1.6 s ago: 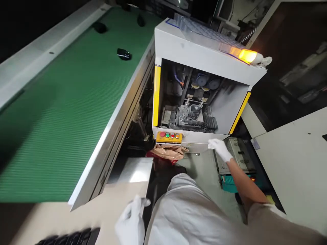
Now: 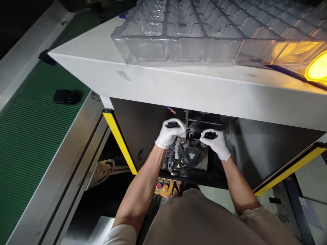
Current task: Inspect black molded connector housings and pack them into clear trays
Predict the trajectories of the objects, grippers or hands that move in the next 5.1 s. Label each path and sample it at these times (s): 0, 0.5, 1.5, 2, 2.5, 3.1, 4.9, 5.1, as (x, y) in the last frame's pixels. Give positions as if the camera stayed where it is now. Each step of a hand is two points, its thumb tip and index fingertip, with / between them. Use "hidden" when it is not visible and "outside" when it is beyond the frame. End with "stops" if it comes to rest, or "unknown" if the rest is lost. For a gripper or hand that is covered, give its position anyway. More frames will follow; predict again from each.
black connector housing: hidden hidden (194, 172) (199, 229) (219, 238) outside hidden hidden
black connector housing: hidden hidden (198, 159) (209, 203) (242, 229) outside hidden hidden
black connector housing: (173, 125) (198, 186) outside stops
black connector housing: (210, 135) (235, 143) outside stops
left hand: (188, 133)/(185, 130) (208, 183)/(202, 185) (203, 178)/(194, 175) (206, 220)/(200, 213) unknown
right hand: (200, 138)/(202, 137) (224, 146)/(222, 148) (203, 162)/(196, 160) (211, 206)/(208, 201) unknown

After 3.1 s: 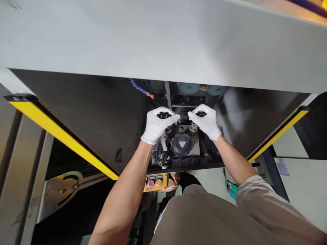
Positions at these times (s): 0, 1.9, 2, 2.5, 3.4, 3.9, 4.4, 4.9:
black connector housing: (176, 186) (176, 186) (176, 186) (178, 190) (192, 152) (185, 159) (183, 161) hidden
black air blow gun: hidden hidden hidden hidden (205, 121) (189, 128) (185, 115) (189, 103)
left hand: (179, 116)/(174, 117) (187, 155)/(183, 157) (172, 145)/(161, 147) (177, 186)/(168, 189) (191, 151)/(186, 157) (188, 158)/(181, 161) (177, 175)/(178, 181) outside
right hand: (189, 113)/(193, 118) (201, 119)/(202, 121) (206, 130)/(205, 133) (212, 114)/(213, 114) (205, 123)/(206, 121) (191, 128)/(193, 125) (189, 116)/(190, 112) (191, 106)/(194, 104)

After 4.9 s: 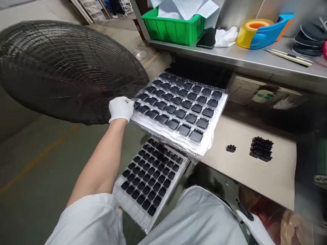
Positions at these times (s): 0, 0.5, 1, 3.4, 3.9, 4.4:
black connector housing: (231, 148) (208, 138) (185, 165) hidden hidden hidden
black air blow gun: (243, 209) (226, 217) (220, 207) hidden hidden hidden
left hand: (135, 100)/(133, 102) (208, 146)/(209, 134) (186, 170)/(187, 163) (198, 145)/(198, 144) (301, 115)/(311, 110) outside
right hand: (238, 211)/(240, 220) (219, 220)/(222, 227) (217, 212)/(222, 221) unknown

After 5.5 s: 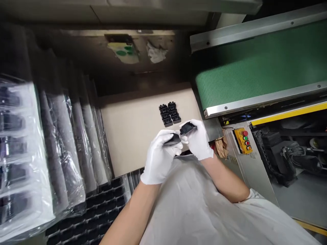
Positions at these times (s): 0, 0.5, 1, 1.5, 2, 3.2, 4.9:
black connector housing: (172, 140) (169, 167) (174, 171) (172, 167) (174, 160) (174, 183) (183, 178)
black connector housing: (188, 129) (200, 151) (199, 157) (200, 155) (193, 151) (189, 175) hidden
left hand: (174, 135)/(174, 134) (188, 167)/(178, 150) (190, 171)/(180, 154) (188, 168)/(182, 150) (179, 158)/(173, 140) (181, 173)/(169, 160) (188, 163)/(190, 157)
right hand: (190, 118)/(184, 127) (188, 165)/(187, 144) (187, 173)/(184, 155) (190, 167)/(186, 153) (193, 154)/(186, 142) (187, 174)/(179, 161) (198, 188)/(206, 179)

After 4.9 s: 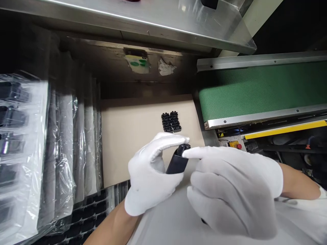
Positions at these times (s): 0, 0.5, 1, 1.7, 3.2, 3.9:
black connector housing: (178, 160) (175, 166) (169, 172) (166, 174) (180, 167) hidden
black connector housing: hidden hidden hidden hidden (202, 224) (190, 150)
left hand: (183, 154)/(186, 142) (185, 158)/(189, 151) (180, 162)/(186, 158) (182, 160)/(179, 158) (187, 164)/(182, 164) (119, 31)/(116, 22)
right hand: (195, 179)/(205, 169) (210, 213)/(216, 195) (190, 177)/(201, 169) (210, 186)/(219, 181) (197, 231)/(205, 211) (188, 151)/(189, 145)

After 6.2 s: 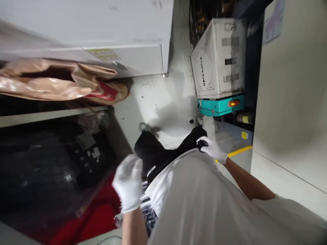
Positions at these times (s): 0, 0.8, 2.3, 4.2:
black connector housing: (192, 122) (163, 148) hidden hidden
black connector housing: (202, 144) (251, 201) hidden (172, 69)
brown paper sack: (61, 82) (61, 82) (153, 101) (191, 51)
left hand: (147, 165)/(143, 161) (172, 150)/(159, 146) (171, 112)/(167, 112) outside
right hand: (201, 150)/(197, 145) (251, 211)/(240, 196) unknown

